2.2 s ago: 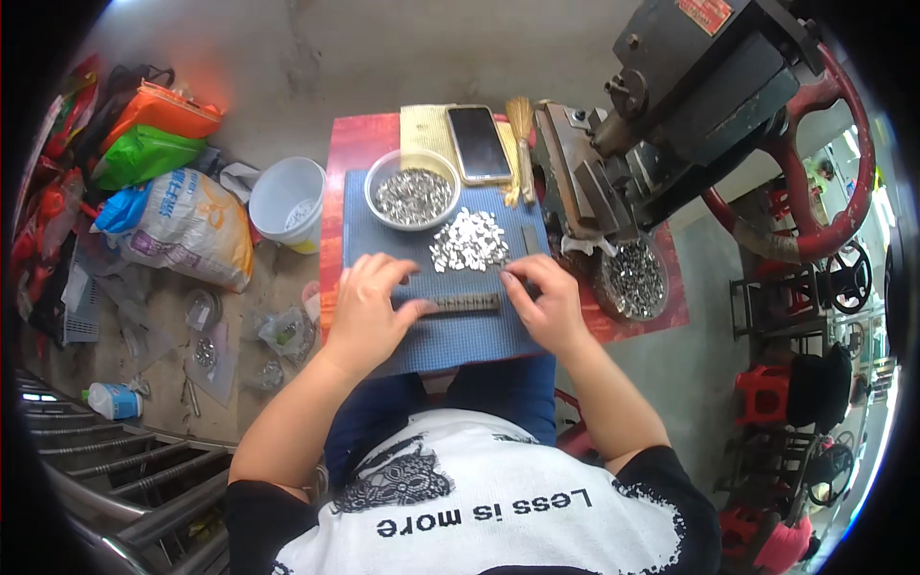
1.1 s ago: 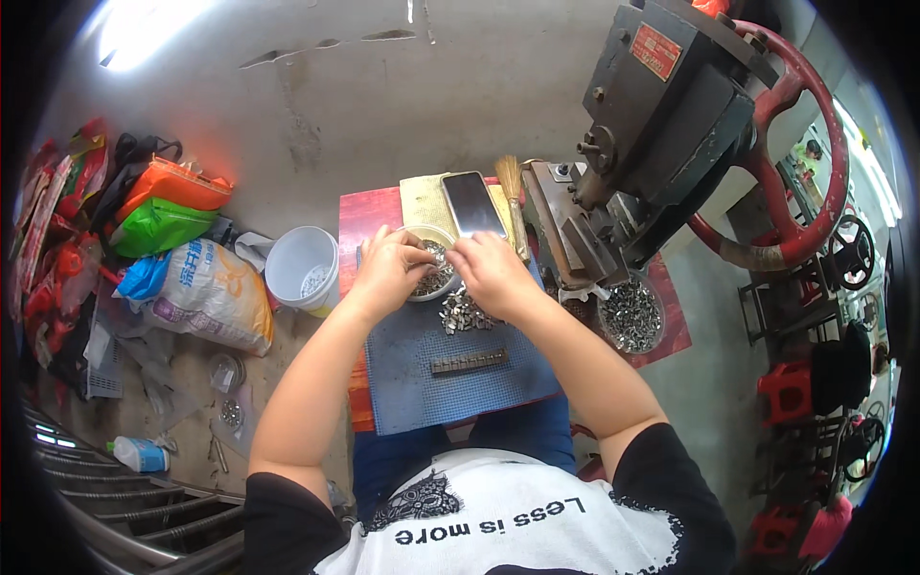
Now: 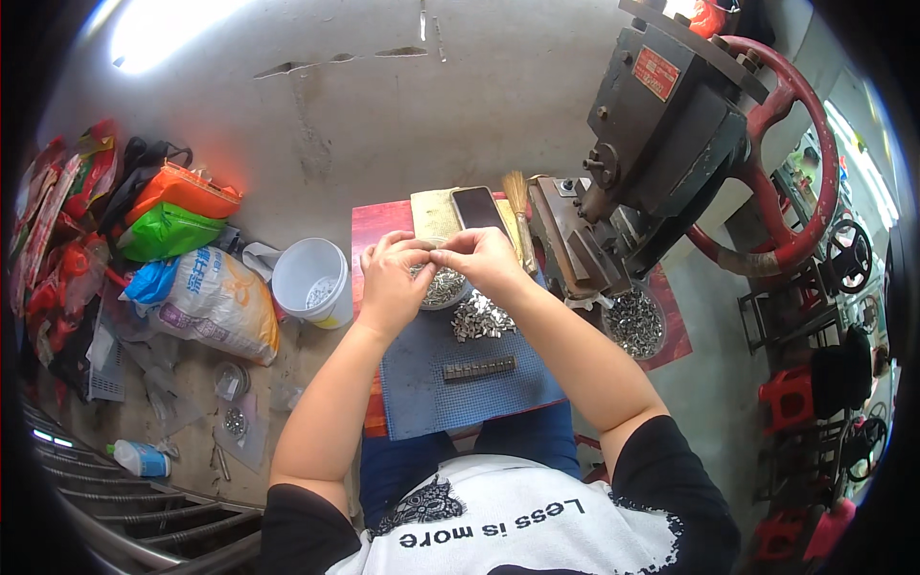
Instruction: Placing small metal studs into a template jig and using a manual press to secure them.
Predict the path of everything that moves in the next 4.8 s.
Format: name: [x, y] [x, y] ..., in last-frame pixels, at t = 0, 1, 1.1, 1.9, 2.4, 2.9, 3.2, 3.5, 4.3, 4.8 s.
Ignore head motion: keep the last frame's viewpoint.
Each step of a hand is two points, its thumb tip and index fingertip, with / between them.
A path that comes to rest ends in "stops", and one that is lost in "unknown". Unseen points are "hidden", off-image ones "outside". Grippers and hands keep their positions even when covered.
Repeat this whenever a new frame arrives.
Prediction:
slotted metal template jig: [479, 369] [479, 369] [460, 366] [459, 362] [456, 362] [467, 364] [468, 365] [471, 365] [477, 364] [464, 372]
pinch of small metal studs: [433, 253] [450, 352] [451, 356] [456, 359] [452, 359] [472, 355] [479, 356] [491, 354] [476, 303] hidden
left hand: [440, 267]/[435, 261] [424, 344]/[423, 332] [443, 369]/[433, 358] [456, 375]/[441, 368] stops
right hand: [432, 254]/[437, 257] [450, 354]/[457, 347] [452, 359]/[457, 352] [459, 361]/[464, 351] [458, 362]/[463, 351] [475, 362]/[477, 351] [481, 360]/[483, 347] [493, 361]/[495, 349] [476, 307]/[482, 302] [462, 355]/[464, 346]

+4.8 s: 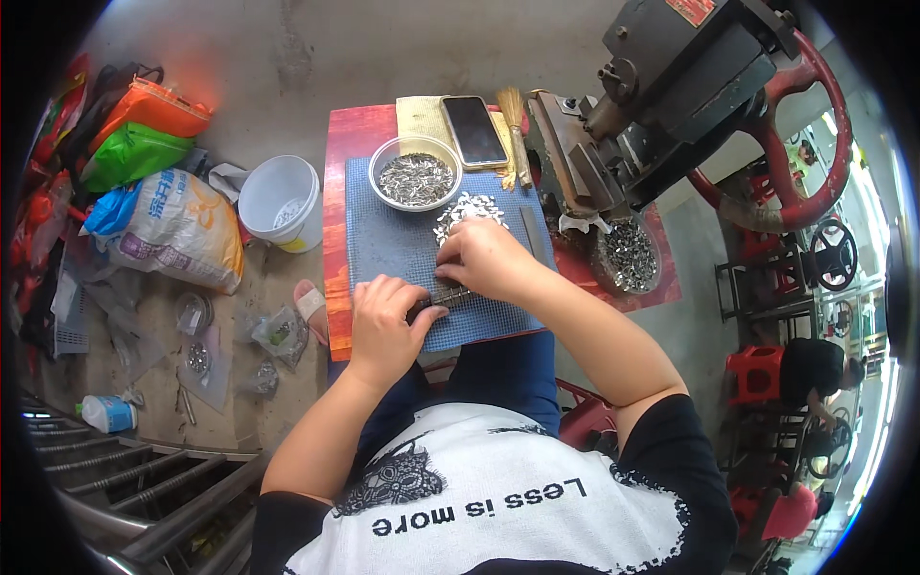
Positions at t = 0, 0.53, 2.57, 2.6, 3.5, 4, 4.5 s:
slotted metal template jig: [445, 291] [429, 301] [455, 289] [455, 289] [591, 176] stops
flat metal cover strip: [532, 233] [532, 233] [456, 283] [457, 283] [599, 168] stops
right hand: [444, 270]/[446, 260] [436, 273]/[437, 262] [481, 293]/[475, 274] [481, 295]/[475, 275] [600, 182]/[611, 176] [608, 164]/[606, 174] [769, 207]/[799, 234]

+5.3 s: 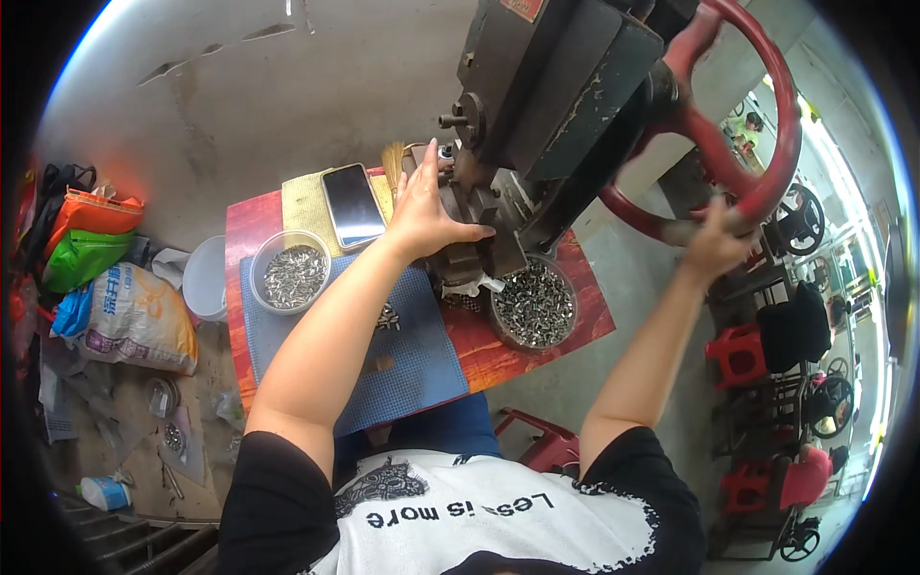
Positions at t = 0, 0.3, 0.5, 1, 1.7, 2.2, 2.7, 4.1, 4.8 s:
slotted metal template jig: [469, 218] [476, 236] [474, 239] [474, 235] [530, 252] [561, 278] [556, 269] [348, 371] [366, 366]
flat metal cover strip: [469, 213] [474, 231] [474, 235] [474, 231] [530, 249] [438, 295] [427, 317] [379, 314] [379, 314]
left hand: [492, 236]/[433, 140] [493, 270]/[430, 167] [498, 281]/[428, 177] [499, 276]/[430, 180] [529, 316]/[521, 202] [446, 335]/[415, 248] [422, 340]/[402, 276] [345, 377]/[334, 353] [355, 338]/[356, 329]
right hand: [721, 196]/[746, 198] [721, 196]/[743, 196] [711, 200]/[735, 203] [679, 210]/[716, 218] [544, 263]/[542, 251] [573, 266]/[556, 267] [565, 267]/[549, 257] [370, 367]/[365, 355] [399, 333]/[398, 322]

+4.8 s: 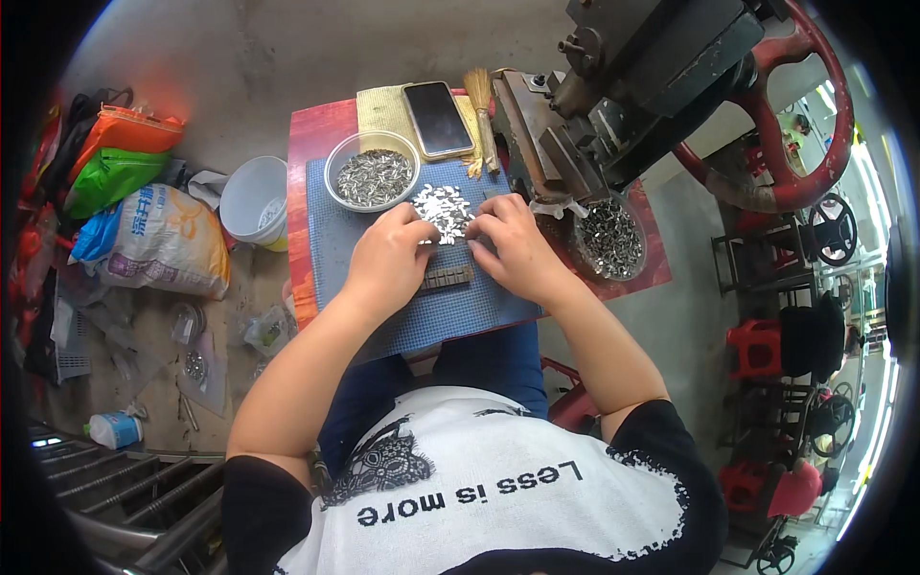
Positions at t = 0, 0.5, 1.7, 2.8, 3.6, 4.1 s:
left hand: [428, 249]/[431, 240] [429, 276]/[422, 258] [427, 242]/[422, 235] [397, 251]/[397, 244] stops
right hand: [475, 248]/[475, 236] [466, 279]/[464, 269] [459, 280]/[457, 269] [457, 255]/[458, 244] [456, 245]/[453, 235] [452, 258]/[452, 247]

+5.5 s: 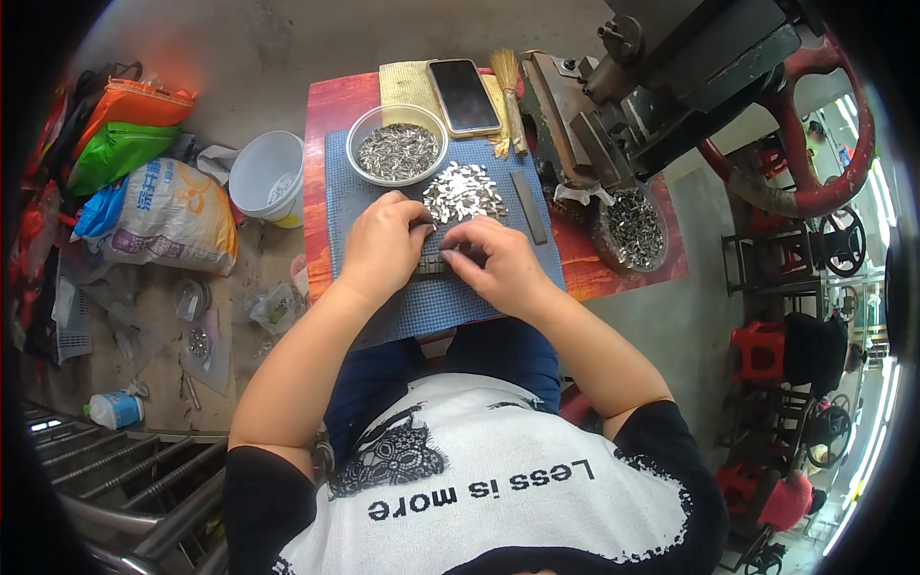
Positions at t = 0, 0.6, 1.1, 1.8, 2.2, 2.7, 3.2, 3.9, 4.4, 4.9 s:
pinch of small metal studs: hidden hidden hidden hidden hidden [403, 151] [415, 142] [394, 138] [396, 132] [391, 130]
left hand: [427, 229]/[424, 222] [424, 232]/[424, 224] [422, 233]/[419, 224] [415, 284]/[401, 264] [368, 189]/[359, 146] [395, 165]/[390, 151] [409, 158]/[410, 146] [398, 152]/[406, 140] [397, 148]/[405, 132] [403, 146]/[394, 137]
right hand: [447, 257]/[448, 243] [455, 229]/[453, 218] [441, 254]/[444, 241] [488, 260]/[486, 239] [482, 276]/[484, 252] [482, 275]/[483, 250] [425, 149]/[439, 147] [396, 141]/[410, 141] [392, 134]/[410, 138] [392, 127]/[398, 130]

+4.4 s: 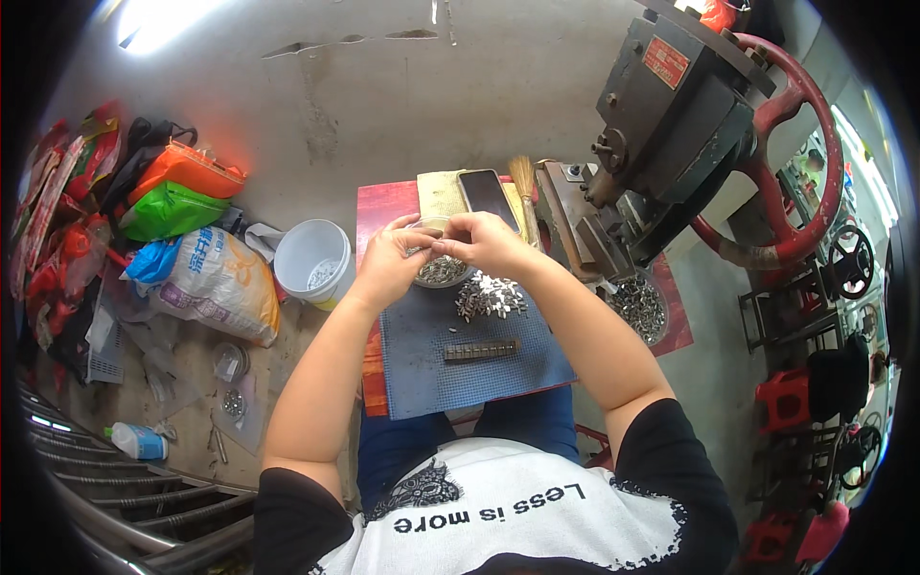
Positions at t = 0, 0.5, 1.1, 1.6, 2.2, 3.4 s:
slotted metal template jig: [480, 351] [480, 351] [480, 351] [452, 349] [461, 349] [477, 348]
pinch of small metal studs: [436, 240] [431, 238] [450, 257] [448, 341] [467, 340] [504, 338]
left hand: [436, 254]/[443, 240] [441, 252]/[433, 244] [425, 274]/[420, 266] [457, 359]/[438, 347] stops
right hand: [433, 242]/[446, 245] [433, 236]/[436, 238] [448, 264]/[454, 266] [450, 345]/[456, 335] [468, 347]/[474, 335] [506, 344]/[507, 332]

